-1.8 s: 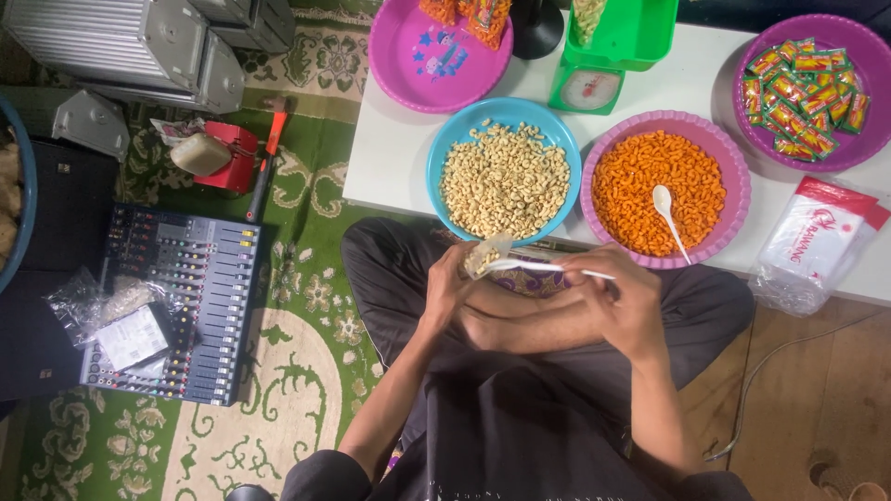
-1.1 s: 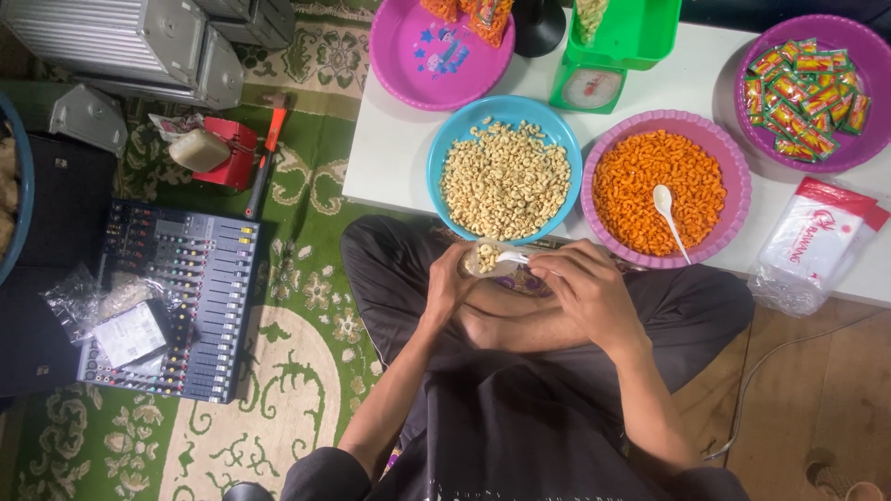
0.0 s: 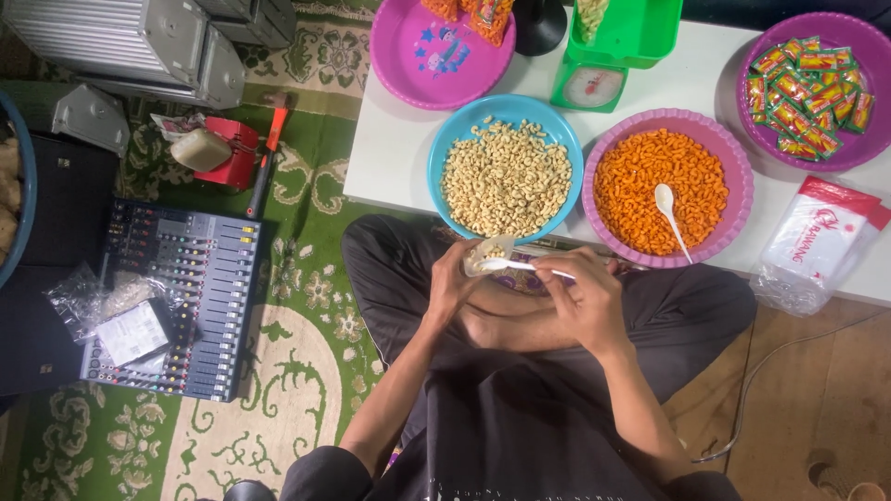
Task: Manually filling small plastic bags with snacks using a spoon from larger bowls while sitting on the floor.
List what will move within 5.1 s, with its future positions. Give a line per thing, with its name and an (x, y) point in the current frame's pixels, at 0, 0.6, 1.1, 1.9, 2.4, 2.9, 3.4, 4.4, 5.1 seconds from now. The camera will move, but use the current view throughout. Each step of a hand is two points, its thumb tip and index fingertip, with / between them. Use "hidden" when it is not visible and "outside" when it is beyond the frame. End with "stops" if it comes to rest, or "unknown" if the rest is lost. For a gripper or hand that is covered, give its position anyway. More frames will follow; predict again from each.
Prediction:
white plastic spoon: (525, 266) (504, 263) (498, 266) (539, 238) (561, 236) (572, 227) (555, 221) (567, 220) (539, 241)
small clear plastic snack bag: (486, 256) (490, 255) (495, 249) (488, 255) (483, 253) (463, 249) (460, 248) (462, 248) (491, 250)
left hand: (492, 270)/(483, 245) (494, 274)/(485, 244) (500, 275)/(485, 246) (496, 278)/(484, 248) (501, 276)/(481, 254) (484, 267)/(466, 253) (478, 268)/(459, 255) (478, 267)/(460, 254) (508, 275)/(487, 257)
right hand: (539, 269)/(535, 268) (513, 269)/(509, 265) (509, 268)/(500, 267) (576, 237)/(567, 235) (595, 241)/(589, 238) (586, 233)/(584, 228) (573, 227)/(567, 224) (592, 230)/(587, 224) (565, 259)/(558, 252)

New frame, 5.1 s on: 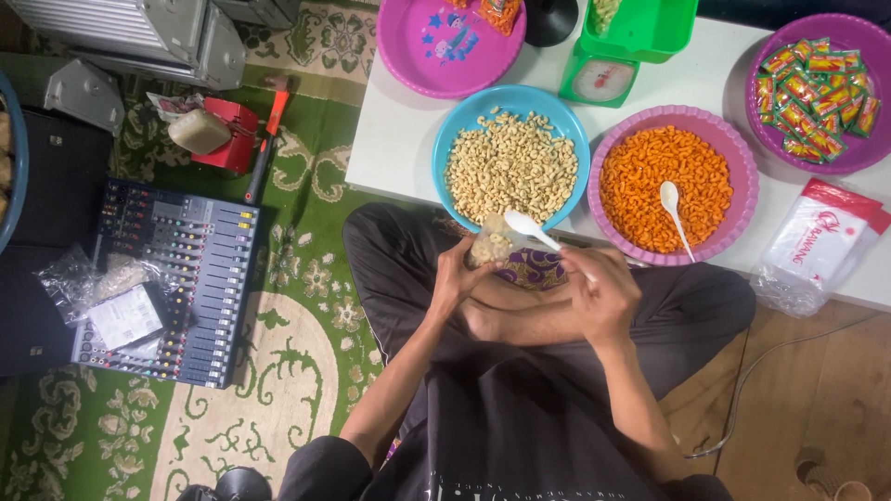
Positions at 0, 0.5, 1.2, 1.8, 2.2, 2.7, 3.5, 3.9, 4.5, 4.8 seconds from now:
white plastic spoon: (542, 237) (573, 214) (554, 216) (552, 215) (550, 214) (578, 219) (582, 213) (564, 203) (573, 212) (583, 213)
small clear plastic snack bag: (490, 245) (415, 227) (407, 233) (405, 237) (406, 239) (481, 236) (431, 230) (418, 233) (427, 233) (482, 238)
left hand: (508, 270)/(486, 251) (435, 245)/(413, 233) (428, 249)/(406, 238) (427, 251)/(404, 241) (425, 254)/(405, 244) (492, 266)/(473, 243) (445, 250)/(426, 242) (432, 244)/(413, 239) (439, 244)/(419, 238) (492, 265)/(472, 250)
right hand: (568, 255)/(561, 249) (586, 221)/(581, 218) (575, 223)/(567, 218) (572, 224)/(568, 219) (574, 224)/(570, 218) (612, 230)/(605, 225) (594, 224)/(592, 217) (579, 208)/(571, 205) (597, 222)/(591, 215) (616, 222)/(611, 217)

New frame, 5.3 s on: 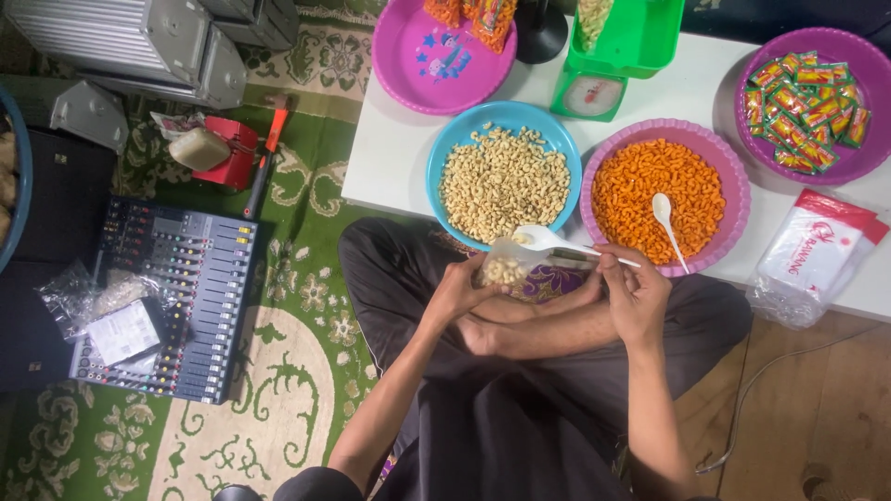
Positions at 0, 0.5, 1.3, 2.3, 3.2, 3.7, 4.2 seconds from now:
white plastic spoon: (568, 245) (579, 237) (548, 226) stops
small clear plastic snack bag: (507, 266) (499, 266) (494, 271) (504, 272) (508, 277) (506, 279) (516, 291)
left hand: (508, 295)/(491, 277) (505, 296)/(489, 269) (498, 298)/(486, 263) (516, 298)/(503, 268) (508, 293)/(502, 265) (511, 299)/(500, 275) (512, 308)/(512, 267)
right hand: (601, 255)/(595, 251) (611, 247)/(604, 241) (545, 263)/(554, 235) (513, 300)/(519, 265) (525, 283)/(536, 270) (534, 299)/(527, 295) (552, 292)/(550, 288)

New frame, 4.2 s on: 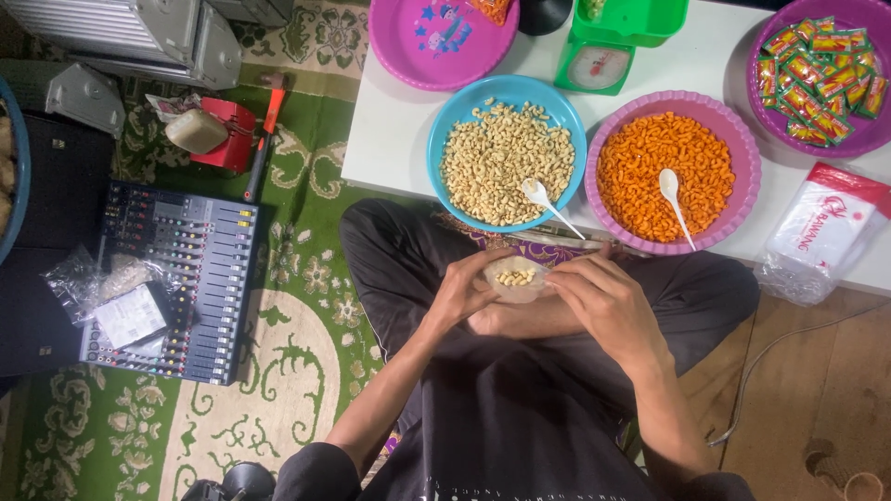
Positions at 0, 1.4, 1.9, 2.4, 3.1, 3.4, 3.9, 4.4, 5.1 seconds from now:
white plastic spoon: (551, 207) (553, 210) (571, 208) (567, 206) (560, 211) (567, 207) (512, 248) (573, 208) (562, 203)
small clear plastic snack bag: (515, 278) (444, 256) (446, 251) (449, 254) (449, 253) (446, 249) (490, 246) (453, 232) (416, 243)
left hand: (511, 296)/(510, 254) (453, 265)/(438, 243) (457, 262)/(440, 241) (460, 265)/(441, 245) (461, 266)/(442, 246) (464, 265)/(443, 245) (500, 276)/(482, 255) (471, 254)/(447, 231) (430, 248)/(403, 236)
right hand: (552, 280)/(550, 276) (580, 223)/(584, 217) (597, 223)/(598, 217) (592, 218)/(590, 211) (589, 220)/(586, 214) (601, 223)/(600, 215) (538, 267)/(525, 262) (597, 220)/(594, 213) (591, 215)/(587, 205)

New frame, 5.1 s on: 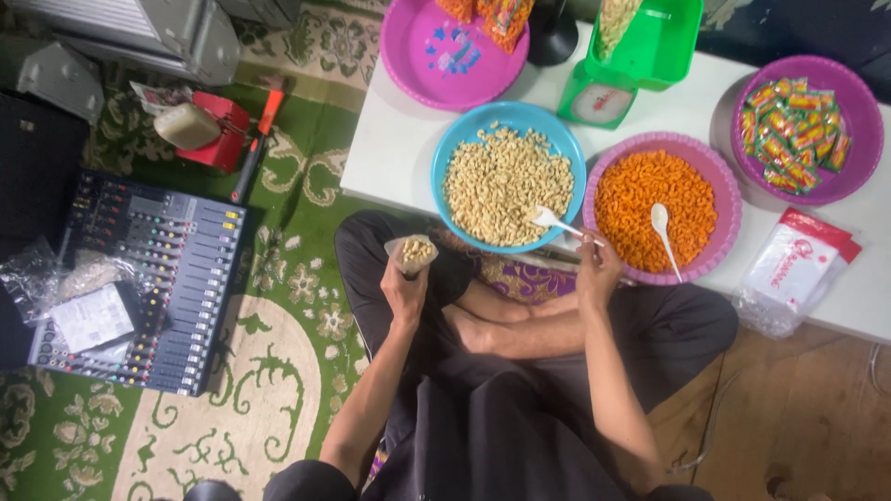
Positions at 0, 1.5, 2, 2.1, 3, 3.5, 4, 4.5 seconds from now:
white plastic spoon: (564, 225) (573, 259) (555, 224) (555, 226) (554, 236) (559, 232) (508, 267) (563, 229)
small clear plastic snack bag: (415, 253) (481, 259) (413, 257) (414, 251) (422, 246) (434, 245) (476, 261) (421, 248)
left hand: (428, 259)/(403, 245) (490, 291)/(474, 261) (429, 258)/(404, 248) (429, 256)/(403, 246) (437, 251)/(410, 244) (444, 258)/(417, 241) (484, 288)/(469, 260) (432, 258)/(409, 241)
right hand: (588, 239)/(584, 230) (606, 278)/(602, 276) (579, 230)/(571, 228) (577, 232)/(570, 230) (577, 246)/(570, 240) (587, 246)/(583, 240) (540, 275)/(528, 269) (586, 237)/(581, 233)

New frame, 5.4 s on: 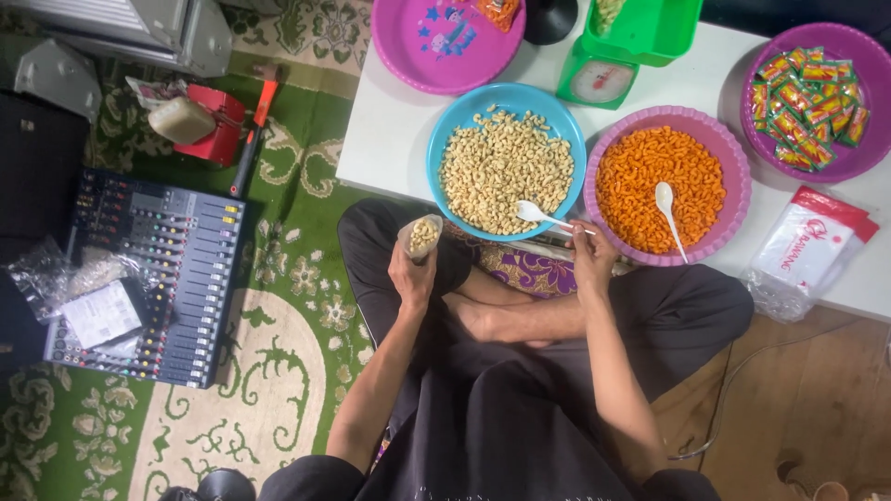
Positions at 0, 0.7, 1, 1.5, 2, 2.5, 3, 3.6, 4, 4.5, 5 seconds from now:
white plastic spoon: (551, 220) (549, 217) (551, 219) (557, 218) (572, 223) (538, 247) (556, 212) (552, 222) (549, 220) (547, 216) (514, 246)
small clear plastic snack bag: (420, 237) (420, 232) (420, 233) (416, 231) (479, 243) (484, 248) (416, 243) (418, 241) (418, 242) (452, 243) (472, 251)
left hand: (436, 242)/(410, 232) (435, 242)/(409, 229) (437, 242)/(409, 229) (436, 241)/(407, 227) (486, 276)/(473, 253) (495, 278)/(481, 253) (433, 255)/(408, 237) (438, 251)/(412, 237) (440, 251)/(413, 236) (461, 272)/(446, 246) (480, 275)/(464, 253)
right hand: (578, 230)/(572, 224) (577, 227)/(572, 221) (575, 226)/(566, 222) (583, 234)/(578, 225) (611, 238)/(604, 232) (572, 265)/(566, 260) (576, 219)/(568, 216) (577, 229)/(569, 223) (579, 230)/(571, 223) (583, 226)/(576, 220) (547, 264)/(537, 258)

